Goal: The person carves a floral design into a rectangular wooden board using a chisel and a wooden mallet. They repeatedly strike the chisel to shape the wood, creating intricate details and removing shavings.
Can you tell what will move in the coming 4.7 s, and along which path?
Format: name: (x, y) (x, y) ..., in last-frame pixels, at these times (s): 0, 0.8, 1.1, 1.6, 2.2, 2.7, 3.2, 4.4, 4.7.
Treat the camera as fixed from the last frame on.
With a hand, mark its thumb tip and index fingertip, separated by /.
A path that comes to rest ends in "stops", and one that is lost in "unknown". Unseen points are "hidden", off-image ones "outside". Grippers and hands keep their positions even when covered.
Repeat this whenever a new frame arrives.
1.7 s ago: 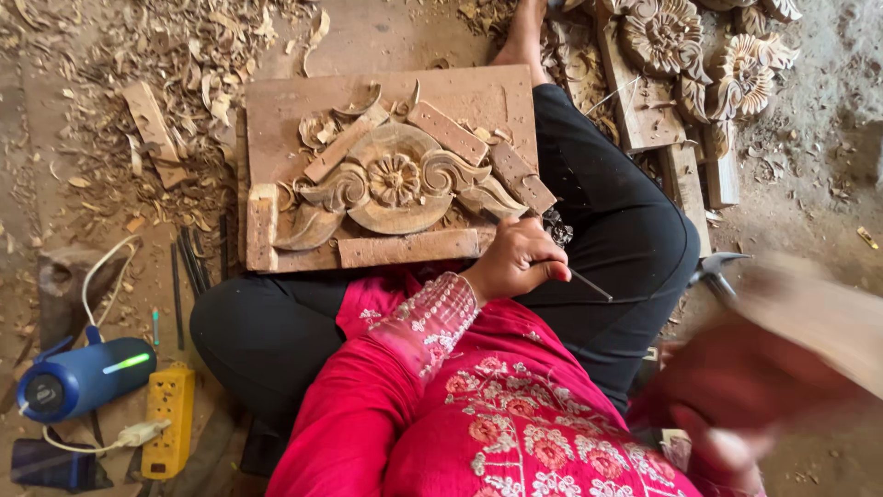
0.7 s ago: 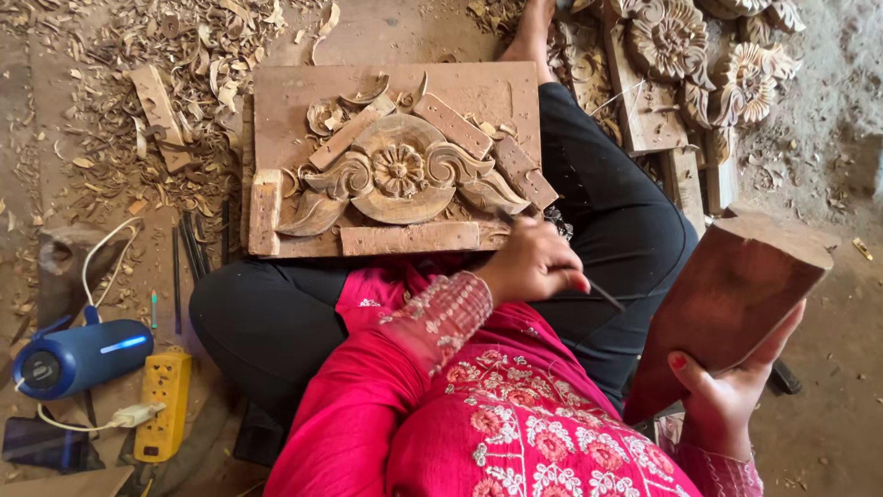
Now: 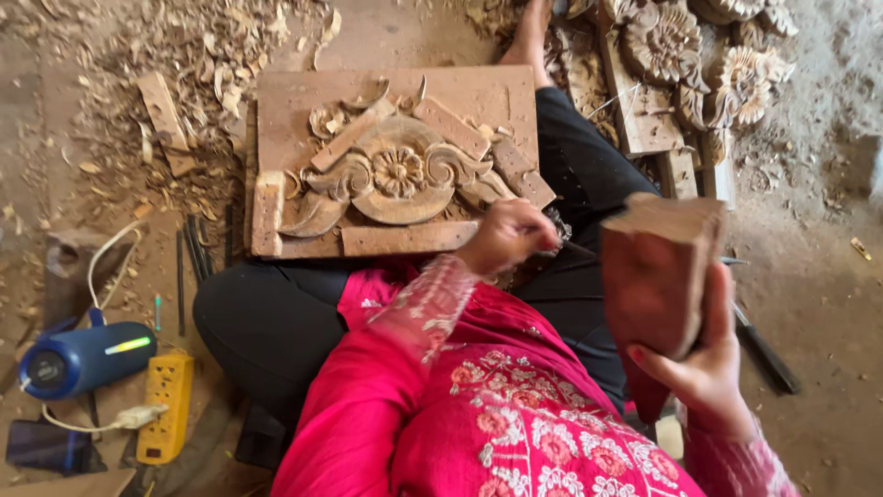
wooden block mallet: (660, 287) (668, 283) (667, 279) (662, 280) (540, 384) (525, 380) (574, 236) (708, 276) (691, 303)
thin metal chisel: (559, 240) (454, 231) (471, 254) (474, 255) (514, 270) (512, 275) (509, 280) (593, 269) (587, 261)
left hand: (559, 236)/(551, 240) (475, 227)/(474, 217) (488, 247)/(480, 240) (488, 247)/(483, 241) (529, 261)/(526, 248) (504, 271)/(500, 247) (508, 261)/(507, 256) (615, 286)/(601, 276) (612, 280)/(600, 272)
right hand: (633, 353)/(706, 262) (634, 321)/(718, 269) (633, 318)/(715, 266) (632, 319)/(711, 269) (575, 426)/(585, 333) (581, 439)/(542, 396) (569, 304)/(607, 213) (678, 312)/(772, 262) (672, 355)/(746, 283)

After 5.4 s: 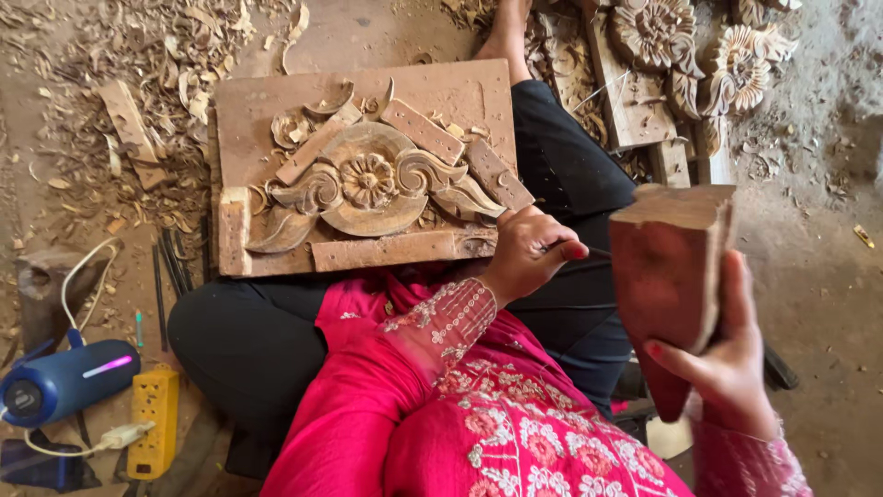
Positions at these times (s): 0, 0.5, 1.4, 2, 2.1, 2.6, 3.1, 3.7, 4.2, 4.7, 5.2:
wooden block mallet: (671, 279) (678, 290) (636, 277) (633, 280) (634, 356) (542, 365) (610, 287) (660, 293) (689, 301) (686, 300) (650, 293)
thin metal chisel: (541, 246) (442, 192) (443, 264) (495, 279) (508, 280) (480, 251) (403, 226) (563, 272) (556, 261) (509, 247) (426, 204)
left hand: (585, 252)/(571, 248) (451, 190)/(454, 195) (459, 254)/(452, 248) (493, 255)/(489, 250) (502, 255)/(497, 252) (488, 265)/(492, 259) (418, 212)/(423, 215) (571, 294)/(578, 269) (588, 283)/(573, 271) (496, 230)/(493, 243) (448, 198)/(451, 190)
right hand: (652, 352)/(723, 250) (645, 338)/(734, 267) (609, 324)/(685, 266) (607, 338)/(677, 275) (595, 385)/(650, 337) (565, 412)/(589, 395) (586, 341)/(656, 284) (623, 331)/(712, 282) (652, 342)/(754, 292) (644, 354)/(741, 283) (616, 343)/(701, 278)

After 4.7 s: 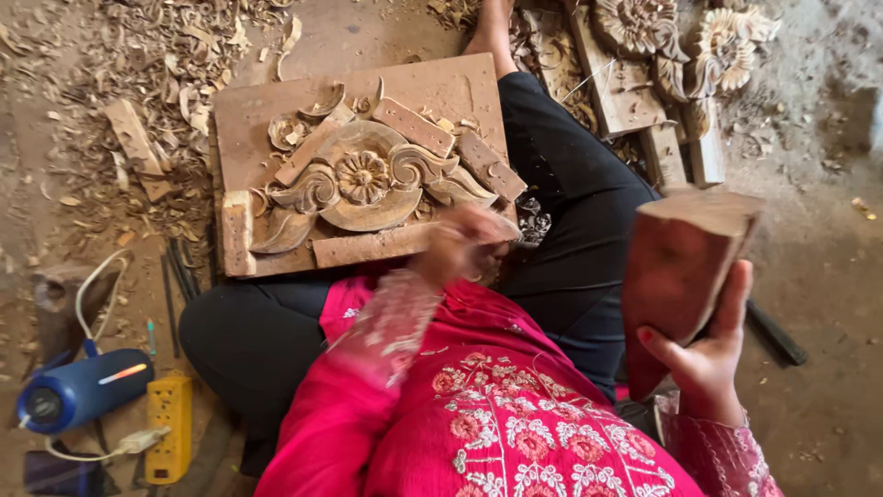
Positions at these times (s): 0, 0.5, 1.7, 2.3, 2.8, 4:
wooden block mallet: (683, 279) (648, 275) (626, 273) (514, 346) (537, 310) (646, 256)
thin metal chisel: (504, 237) (421, 201) (443, 260) (460, 237) (432, 254) (529, 268)
left hand: (490, 222)/(489, 235) (442, 194)/(445, 187) (458, 251)/(447, 243) (481, 247)/(470, 244) (444, 249)/(437, 246) (548, 271)/(533, 277)
right hand: (645, 335)/(736, 258) (618, 327)/(697, 257) (605, 321)/(671, 256) (556, 385)/(543, 351) (564, 373)/(581, 314) (622, 298)/(689, 239)

